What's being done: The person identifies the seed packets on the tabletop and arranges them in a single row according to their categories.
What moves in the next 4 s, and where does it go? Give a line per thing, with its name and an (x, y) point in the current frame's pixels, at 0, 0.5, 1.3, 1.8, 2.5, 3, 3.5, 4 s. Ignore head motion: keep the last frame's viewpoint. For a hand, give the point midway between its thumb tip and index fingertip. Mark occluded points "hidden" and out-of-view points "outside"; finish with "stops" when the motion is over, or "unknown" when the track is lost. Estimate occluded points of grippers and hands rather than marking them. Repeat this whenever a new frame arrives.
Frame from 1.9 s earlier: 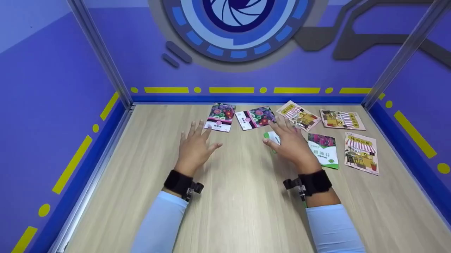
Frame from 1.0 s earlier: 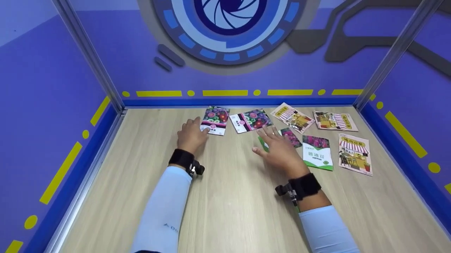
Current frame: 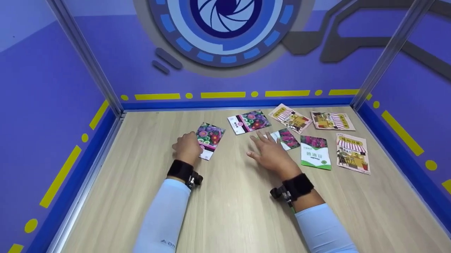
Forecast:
colorful aster seed packet: (208, 141) (205, 145) (231, 130) (237, 126) (240, 124) (238, 125) (221, 131) (192, 141)
left hand: (202, 147) (199, 153) (223, 143) (227, 139) (229, 138) (228, 136) (210, 136) (184, 144)
right hand: (251, 147) (248, 147) (248, 137) (254, 132) (257, 134) (257, 134) (264, 138) (271, 151)

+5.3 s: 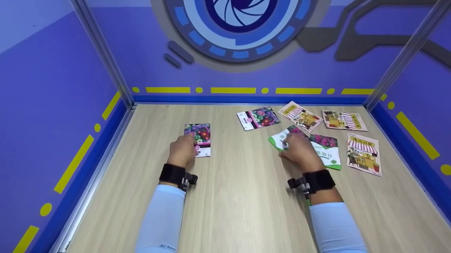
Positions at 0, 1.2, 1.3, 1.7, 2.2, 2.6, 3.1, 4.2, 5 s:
colorful aster seed packet: (197, 140) (177, 135) (178, 134) (171, 135) (162, 135) (160, 135) stops
colorful aster seed packet: (259, 118) (259, 118) (259, 118) (259, 118) (259, 118) (259, 118) (259, 118) (249, 111) (231, 127)
left hand: (200, 152) (176, 147) (176, 147) (175, 147) (167, 147) (163, 149) (177, 137) (229, 147) (232, 151)
right hand: (283, 151) (276, 149) (277, 148) (278, 149) (278, 149) (277, 149) (272, 147) (244, 142) (241, 165)

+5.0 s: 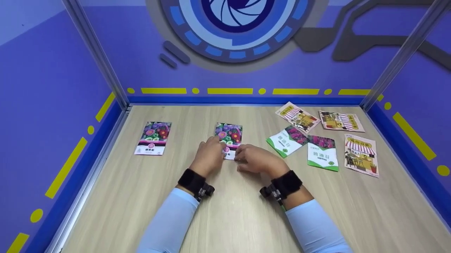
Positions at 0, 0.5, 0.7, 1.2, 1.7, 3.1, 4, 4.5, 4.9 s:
colorful aster seed packet: (228, 141) (222, 143) (220, 143) (199, 140) (184, 139) stops
green and white seed packet: (288, 141) (288, 141) (288, 141) (288, 141) (288, 141) (288, 141) (287, 142) (274, 141) (250, 146)
left hand: (229, 153) (225, 157) (222, 157) (201, 153) (186, 152) (195, 142) (205, 146) (208, 147) (220, 156)
right hand: (238, 167) (238, 168) (237, 168) (238, 166) (238, 165) (274, 143) (286, 147) (274, 148) (254, 154)

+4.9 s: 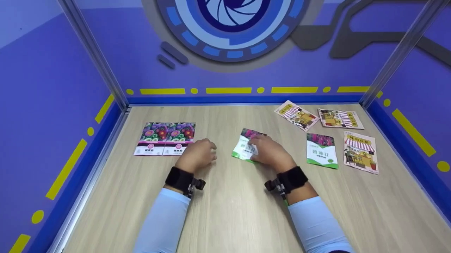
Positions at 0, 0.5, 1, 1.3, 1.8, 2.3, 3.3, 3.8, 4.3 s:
green and white seed packet: (249, 145) (237, 151) (233, 153) (231, 152) (218, 144) (211, 140) (206, 139) stops
left hand: (219, 155) (228, 162) (232, 165) (231, 164) (217, 156) (212, 155) (210, 149) stops
right hand: (253, 152) (242, 159) (238, 161) (241, 162) (244, 160) (243, 160) (259, 150) (302, 143) (315, 155)

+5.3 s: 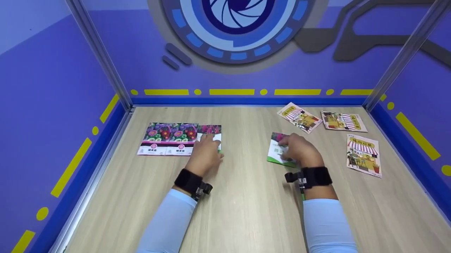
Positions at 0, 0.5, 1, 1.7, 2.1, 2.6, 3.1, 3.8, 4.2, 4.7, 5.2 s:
green and white seed packet: (283, 149) (259, 148) (247, 146) (236, 141) stops
pink striped-awning seed packet: (300, 117) (300, 117) (300, 117) (300, 117) (300, 117) (300, 117) (300, 117) (296, 120) (287, 128) (278, 136) (274, 141)
left hand: (224, 152) (240, 160) (241, 161) (232, 158) (231, 157) (233, 157) (238, 158) (243, 157) (249, 153) stops
right hand: (282, 154) (261, 152) (252, 155) (248, 157) (247, 157) (254, 151) (286, 143) (296, 144) (295, 149) (288, 151) (274, 150)

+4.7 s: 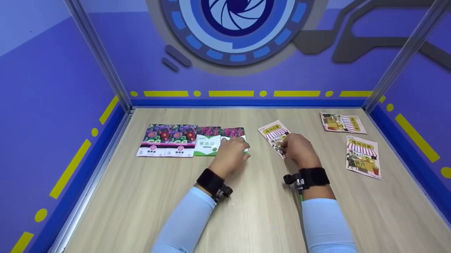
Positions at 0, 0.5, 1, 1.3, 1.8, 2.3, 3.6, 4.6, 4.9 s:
pink striped-awning seed packet: (278, 138) (274, 142) (267, 142) (263, 141) stops
pink striped-awning seed packet: (343, 123) (343, 123) (343, 123) (343, 123) (343, 123) (343, 123) (343, 123) (337, 123) (316, 126)
left hand: (252, 154) (249, 157) (248, 159) stops
right hand: (287, 153) (273, 152) (264, 151) (262, 151) (258, 150) (257, 151) (282, 139) (313, 137) (312, 143)

